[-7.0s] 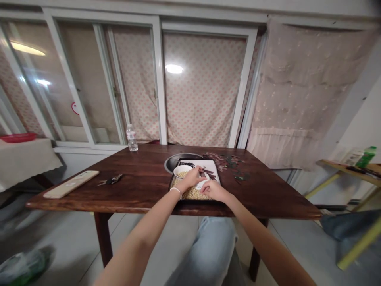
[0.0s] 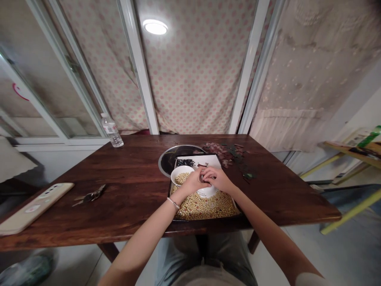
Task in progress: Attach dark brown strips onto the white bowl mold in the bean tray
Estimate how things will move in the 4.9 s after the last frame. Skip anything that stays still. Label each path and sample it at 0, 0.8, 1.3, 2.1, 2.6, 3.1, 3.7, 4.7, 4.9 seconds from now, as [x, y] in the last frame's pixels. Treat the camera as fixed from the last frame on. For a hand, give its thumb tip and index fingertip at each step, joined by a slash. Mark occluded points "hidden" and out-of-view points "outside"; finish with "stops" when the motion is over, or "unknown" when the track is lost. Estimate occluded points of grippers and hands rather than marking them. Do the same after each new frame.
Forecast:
left hand: [210, 185]/[209, 172] [210, 189]/[207, 174] [210, 189]/[207, 173] [209, 187]/[207, 165] [209, 185]/[209, 168] [209, 186]/[208, 167] stops

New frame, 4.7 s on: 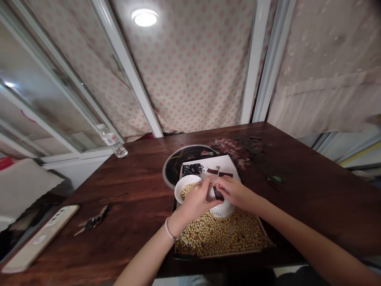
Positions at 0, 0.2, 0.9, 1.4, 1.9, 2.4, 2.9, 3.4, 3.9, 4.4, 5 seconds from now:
left hand: [221, 204]/[217, 179] [222, 205]/[217, 178] [220, 204]/[216, 178] [221, 204]/[217, 179] [221, 203]/[216, 179] [222, 204]/[215, 173] [222, 204]/[214, 174] [221, 205]/[218, 186] [222, 204]/[221, 184] stops
right hand: [221, 191]/[217, 193] [223, 192]/[221, 193] [221, 192]/[221, 194] [222, 193]/[223, 195] [223, 193]/[225, 198] [223, 191]/[224, 193] [223, 186]/[226, 188] [204, 175]/[200, 176] [234, 235]/[229, 234] [235, 241]/[233, 246] [228, 238]/[227, 241]

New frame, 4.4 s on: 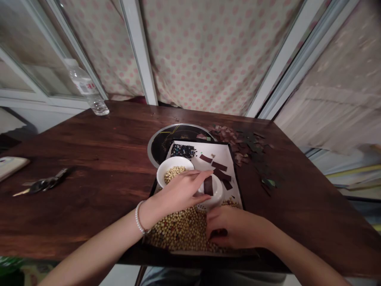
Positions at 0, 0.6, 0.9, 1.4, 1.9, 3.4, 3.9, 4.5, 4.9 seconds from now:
left hand: [208, 195]/[213, 173] [207, 194]/[214, 175] [206, 194]/[213, 176] [206, 193]/[213, 177] [205, 195]/[211, 177] [208, 196]/[210, 169] [208, 195]/[210, 169] [208, 196]/[210, 168] [209, 197]/[207, 157]
right hand: [214, 240]/[210, 244] [206, 235]/[204, 237] [208, 235]/[203, 237] [204, 235]/[206, 236] [212, 185]/[208, 187] [210, 186]/[204, 181] [212, 186]/[208, 182] [212, 187]/[214, 187] [213, 185]/[218, 187]

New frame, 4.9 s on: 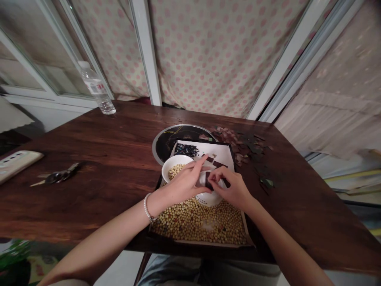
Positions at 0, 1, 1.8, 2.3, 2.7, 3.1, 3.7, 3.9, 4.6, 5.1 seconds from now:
dark brown strip: [209, 181] [210, 181] [210, 180] [210, 182] [210, 181] [209, 179] [205, 173] [208, 178] [210, 182] [210, 182]
left hand: [210, 193]/[209, 156] [185, 157]/[184, 144] [211, 193]/[215, 170] [211, 192]/[216, 167] [211, 191]/[216, 168] [212, 188]/[212, 165] [208, 181]/[205, 158] [211, 186]/[210, 161] [212, 193]/[213, 165] [212, 193]/[213, 166]
right hand: [214, 182]/[219, 184] [198, 225]/[193, 229] [203, 232]/[197, 240] [202, 231]/[194, 237] [202, 231]/[196, 237] [200, 229]/[195, 235] [201, 230]/[197, 235] [201, 229]/[196, 235] [201, 227]/[198, 232] [215, 183]/[212, 184]

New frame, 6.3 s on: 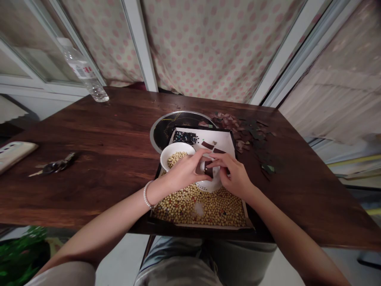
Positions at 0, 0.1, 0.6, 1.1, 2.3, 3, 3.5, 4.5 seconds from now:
right hand: [223, 171]/[208, 158] [223, 172]/[208, 158] [223, 170]/[209, 160] [215, 174]/[205, 163] [213, 169]/[205, 160] [214, 168]/[205, 156] [214, 168]/[207, 157] [212, 169]/[211, 169]

